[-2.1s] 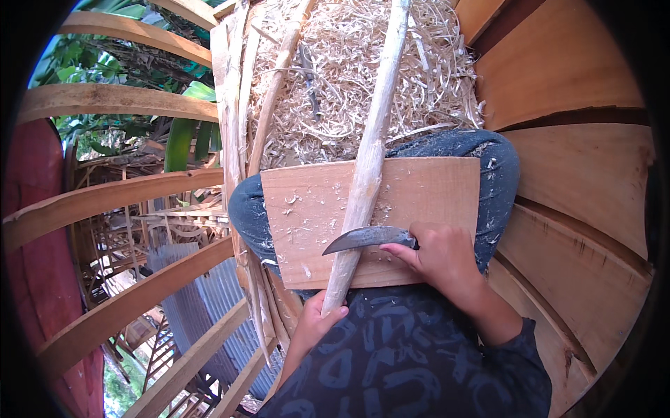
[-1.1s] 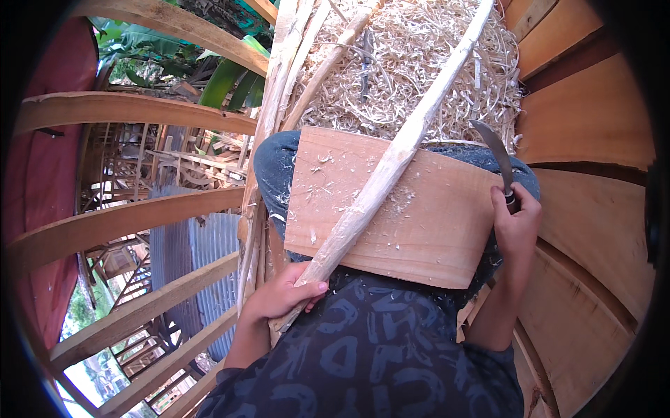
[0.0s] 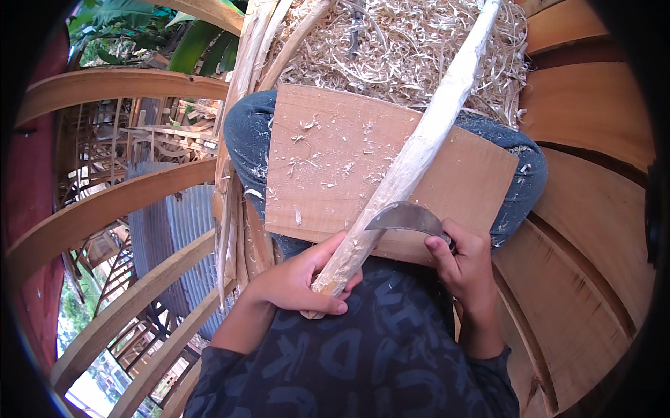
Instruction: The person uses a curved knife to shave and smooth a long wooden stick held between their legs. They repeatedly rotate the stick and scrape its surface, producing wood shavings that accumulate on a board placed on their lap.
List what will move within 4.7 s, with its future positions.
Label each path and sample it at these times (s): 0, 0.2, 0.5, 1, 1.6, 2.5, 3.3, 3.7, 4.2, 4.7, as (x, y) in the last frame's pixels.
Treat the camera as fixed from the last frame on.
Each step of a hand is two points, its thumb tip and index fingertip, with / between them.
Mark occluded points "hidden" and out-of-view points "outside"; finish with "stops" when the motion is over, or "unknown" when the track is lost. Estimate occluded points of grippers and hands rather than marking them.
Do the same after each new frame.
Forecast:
long pale shaved wooden stick: (421, 148) (418, 157) (417, 159) (410, 159) (414, 167) (391, 164) (404, 160) (391, 149) (402, 160) (380, 168)
curved knife with dark handle: (417, 218) (379, 251) (414, 219) (483, 174) (467, 155) (464, 182) (480, 134) (410, 180) (482, 103) (422, 152)
left hand: (346, 312)/(370, 248) (344, 311)/(381, 261) (349, 306)/(386, 257) (339, 301)/(382, 253) (353, 306)/(387, 255) (319, 301)/(374, 259) (313, 315)/(377, 275) (294, 311)/(364, 275) (292, 328)/(361, 292) (282, 318)/(352, 285)
right hand: (418, 241)/(442, 248) (389, 266)/(427, 267) (415, 234)/(460, 245) (470, 197)/(493, 225) (471, 174)/(501, 200) (459, 201)/(482, 228) (475, 163)/(500, 192) (409, 203)/(458, 218) (488, 128)/(505, 166) (425, 173)/(469, 190)

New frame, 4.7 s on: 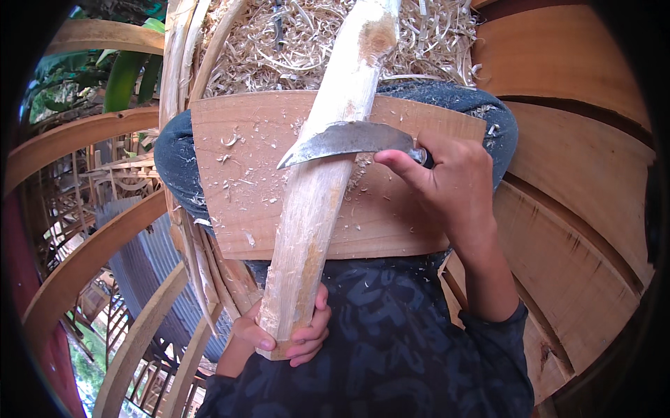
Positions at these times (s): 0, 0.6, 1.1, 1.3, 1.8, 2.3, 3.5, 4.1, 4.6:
long pale shaved wooden stick: (325, 165) (330, 114) (344, 75) (356, 74) (360, 75) (366, 78) (367, 100) (346, 95) (314, 122)
curved knife with dark handle: (368, 137) (491, 118) hidden hidden hidden hidden (620, 220) (388, 209) (356, 153)
left hand: (259, 350)/(322, 300) (258, 324)/(316, 275) (273, 297)/(320, 248) (279, 298)/(325, 249) (294, 301)/(337, 248) (298, 303)/(342, 250) (318, 305)/(340, 245) (286, 299)/(269, 237) (255, 311)/(228, 277)
right hand: (377, 161)/(432, 168) (422, 148)/(439, 197) unknown

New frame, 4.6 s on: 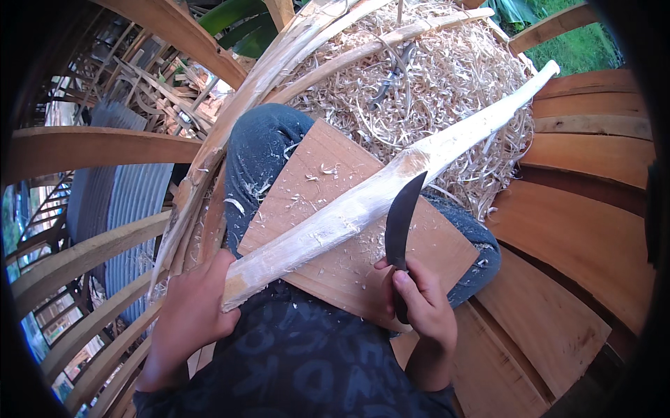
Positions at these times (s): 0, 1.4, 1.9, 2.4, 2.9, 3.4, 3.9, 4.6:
long pale shaved wooden stick: (377, 193) (395, 199) (394, 205) (391, 202) (401, 192) (402, 190) (399, 194) (391, 193)
curved knife with dark handle: (397, 235) (377, 248) (457, 244) (395, 239) (368, 240) (368, 239) (360, 242) (427, 235)
left hand: (236, 310)/(230, 269) (259, 294)/(251, 269) stops
right hand: (394, 275)/(379, 270) (390, 291)/(392, 265) (416, 285)/(424, 256) (398, 287)/(404, 258) (377, 285)/(371, 262) (385, 280)/(375, 262) (384, 283)/(372, 263) (398, 283)/(403, 256)

